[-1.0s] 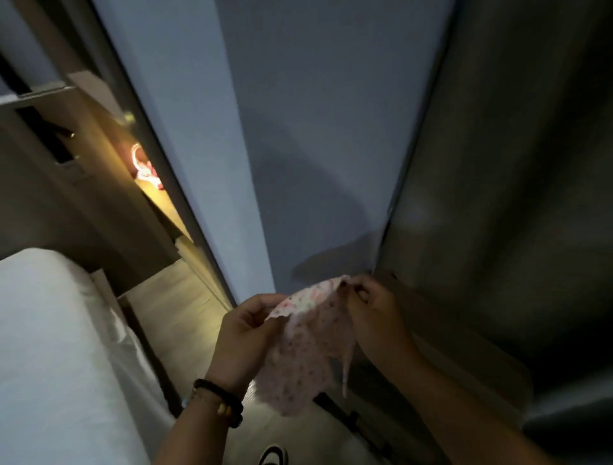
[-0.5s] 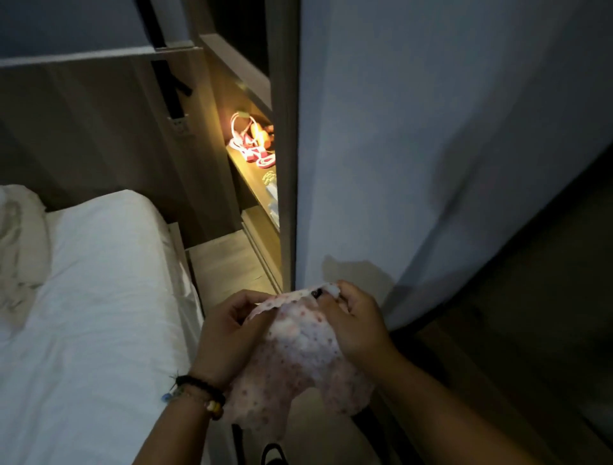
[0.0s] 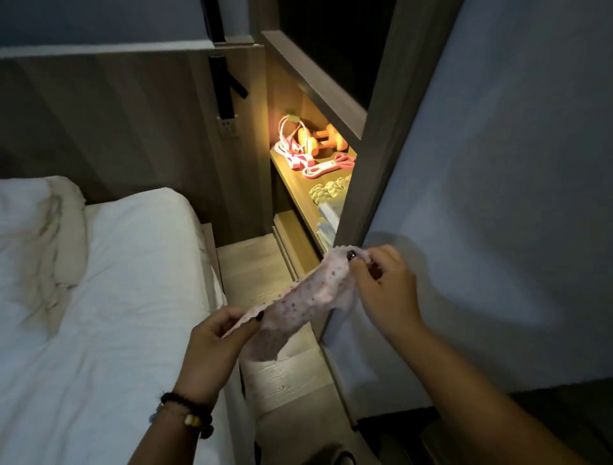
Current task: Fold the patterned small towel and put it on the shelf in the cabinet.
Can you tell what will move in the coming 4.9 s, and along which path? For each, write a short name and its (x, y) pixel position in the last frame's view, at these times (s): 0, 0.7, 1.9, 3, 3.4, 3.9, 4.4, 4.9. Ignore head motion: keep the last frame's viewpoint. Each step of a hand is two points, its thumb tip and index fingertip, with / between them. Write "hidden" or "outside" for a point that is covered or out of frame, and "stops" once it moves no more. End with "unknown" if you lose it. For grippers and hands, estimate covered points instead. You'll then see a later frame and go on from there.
small pink patterned towel: (300, 305) (256, 190) (256, 111) (240, 201) (249, 199) (240, 187) (218, 209) (220, 210)
left hand: (256, 320)/(264, 319) (232, 173)/(235, 171) (255, 99)/(260, 91) (249, 182)/(253, 174) (264, 172)/(262, 172) (234, 182)/(239, 179) (206, 210)/(206, 208) (212, 209)/(212, 207)
right hand: (355, 257)/(354, 265) (279, 162)/(283, 165) (282, 106)/(271, 92) (249, 195)/(255, 201) (263, 191)/(269, 197) (242, 197)/(244, 197) (211, 227)/(212, 221) (218, 224)/(217, 220)

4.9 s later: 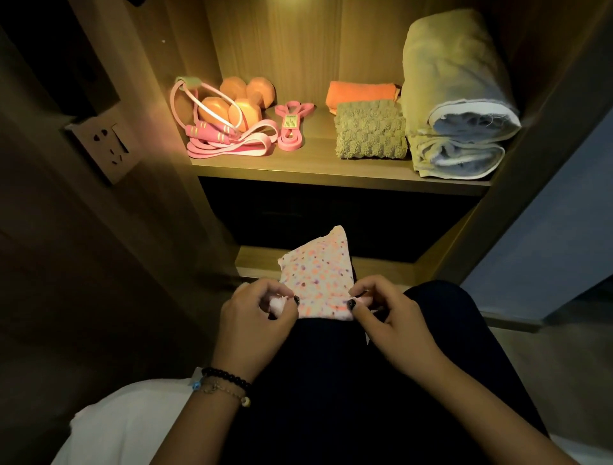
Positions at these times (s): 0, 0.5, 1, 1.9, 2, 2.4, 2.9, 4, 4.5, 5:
small pink patterned towel: (319, 280) (311, 274) (314, 278) (316, 283) (316, 284) (315, 282) (315, 285) (310, 289) (313, 277) (338, 230)
left hand: (293, 300)/(293, 295) (295, 312)/(303, 297) (300, 294)/(298, 293) (301, 295)/(301, 285) (300, 298)/(297, 290) (298, 314)/(310, 303) (298, 296)/(294, 285) (291, 271)/(289, 273) (295, 273)/(281, 283) (334, 232)/(321, 243)
right hand: (352, 303)/(349, 295) (332, 320)/(324, 298) (340, 300)/(335, 298) (334, 299)/(335, 307) (331, 299)/(333, 300) (334, 321)/(327, 299) (338, 300)/(330, 288) (328, 301)/(318, 289) (334, 262)/(339, 268) (346, 210)/(349, 196)

